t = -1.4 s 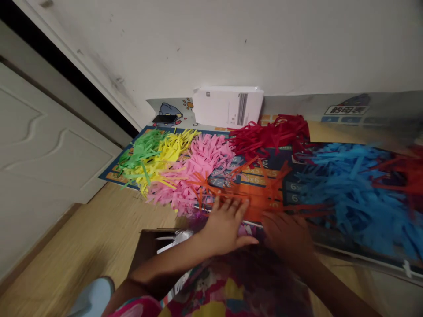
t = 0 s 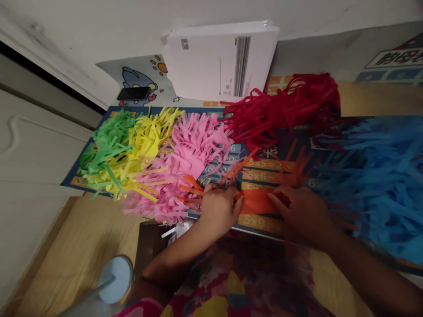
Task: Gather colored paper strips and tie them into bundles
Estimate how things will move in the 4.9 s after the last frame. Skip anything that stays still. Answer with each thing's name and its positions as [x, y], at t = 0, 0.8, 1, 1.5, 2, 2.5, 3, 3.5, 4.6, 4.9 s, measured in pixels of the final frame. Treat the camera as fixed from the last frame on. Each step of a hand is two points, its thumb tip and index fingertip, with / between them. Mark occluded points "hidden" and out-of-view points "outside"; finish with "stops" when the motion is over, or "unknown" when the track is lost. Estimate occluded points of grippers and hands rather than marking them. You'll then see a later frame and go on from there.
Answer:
orange fringed tissue paper: [258, 201] [263, 198] [263, 199] [257, 196] [255, 193] [256, 193] [260, 190] [259, 194] [262, 193] [261, 191]
left hand: [240, 196]/[236, 198] [255, 221]/[248, 207] [248, 209]/[247, 205] [243, 206]/[244, 204] [238, 193]/[230, 200] [237, 192]/[242, 186] [253, 193]/[249, 198] [242, 199]/[243, 198] [257, 198]/[253, 196] [253, 196]/[252, 193]
right hand: [270, 193]/[273, 196] [281, 219]/[267, 210] [280, 212]/[268, 204] [275, 203]/[271, 201] [271, 188]/[278, 194] [272, 186]/[272, 183] [264, 193]/[266, 190] [281, 194]/[280, 196] [266, 191]/[271, 193] [271, 190]/[272, 192]

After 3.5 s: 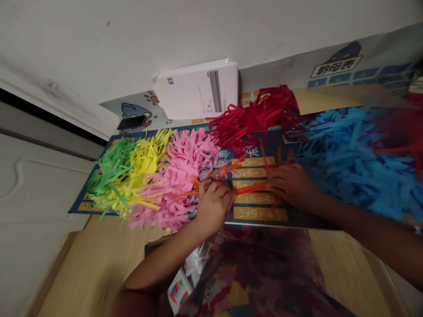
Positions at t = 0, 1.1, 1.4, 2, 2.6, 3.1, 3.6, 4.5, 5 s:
orange fringed tissue paper: [249, 188] [250, 187] [250, 186] [248, 186] [296, 259] [280, 266] [262, 233] [254, 223] [258, 225]
thin white string: hidden hidden hidden hidden hidden outside outside [403, 245] [371, 247]
left hand: [234, 195]/[235, 194] [246, 191]/[243, 191] [243, 191]/[242, 188] [240, 188]/[243, 187] [264, 243]/[272, 240] [277, 228]/[286, 228] [268, 210]/[267, 212] [264, 195]/[265, 199] [266, 209]/[268, 212]
right hand: [267, 185]/[267, 188] [253, 184]/[258, 186] [258, 183]/[260, 186] [256, 183]/[255, 186] [271, 239]/[271, 240] [283, 224]/[283, 230] [279, 186]/[273, 191] [282, 190]/[278, 193] [274, 208]/[279, 207]

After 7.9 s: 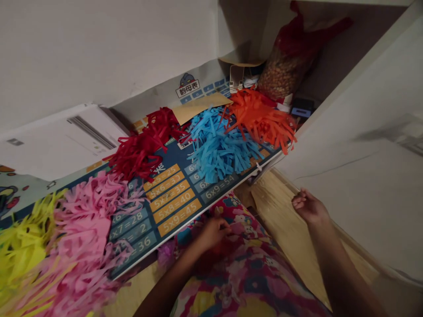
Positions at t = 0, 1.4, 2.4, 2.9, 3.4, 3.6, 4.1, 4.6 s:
orange fringed tissue paper: [213, 255] [210, 258] [193, 255] [205, 259] hidden hidden hidden hidden
thin white string: [291, 187] [272, 176] [203, 221] [238, 183] [245, 165] [248, 157] stops
left hand: [229, 231]/[230, 233] [223, 240]/[227, 242] [190, 235]/[184, 233] [203, 242]/[204, 233] unknown
right hand: [300, 185]/[304, 192] [280, 175]/[276, 178] [191, 234]/[203, 236] unknown

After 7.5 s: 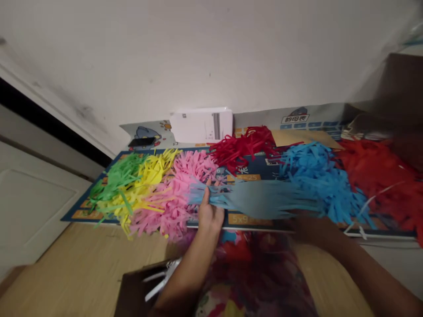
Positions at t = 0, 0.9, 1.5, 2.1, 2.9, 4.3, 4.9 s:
blue fringed tissue paper: [254, 198] [252, 198] [248, 194] [250, 195] [247, 196] [248, 194] [245, 192]
left hand: [208, 186]/[208, 178] [261, 241]/[259, 214] [241, 199]/[242, 199] [239, 199]/[238, 198] [237, 194]/[236, 193] [235, 199]/[239, 200] [232, 192]/[231, 195]
right hand: [289, 224]/[280, 219] [254, 221]/[248, 214] [254, 193]/[255, 196] [258, 195]/[257, 198] [255, 195]/[256, 197] [258, 200]/[257, 203] [256, 191]/[258, 195]

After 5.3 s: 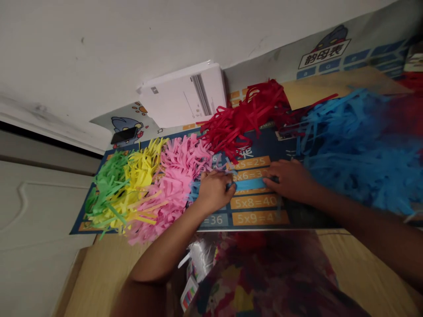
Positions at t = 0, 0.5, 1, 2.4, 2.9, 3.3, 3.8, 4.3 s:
blue fringed tissue paper: [249, 184] [250, 184] [249, 183] [250, 185] [249, 187] [252, 188] [249, 189] [258, 207]
left hand: [233, 185]/[231, 185] [242, 193]/[240, 188] [234, 187]/[235, 187] [240, 189]/[241, 188] [244, 189]/[243, 190] [233, 189]/[232, 191] [240, 194]/[244, 192] [252, 211]/[259, 207]
right hand: [265, 178]/[268, 179] [260, 187]/[261, 186] [262, 184]/[262, 183] [260, 183]/[264, 187] [258, 184]/[259, 189] [271, 182]/[272, 183] [263, 183]/[260, 186] [260, 208]/[259, 209]

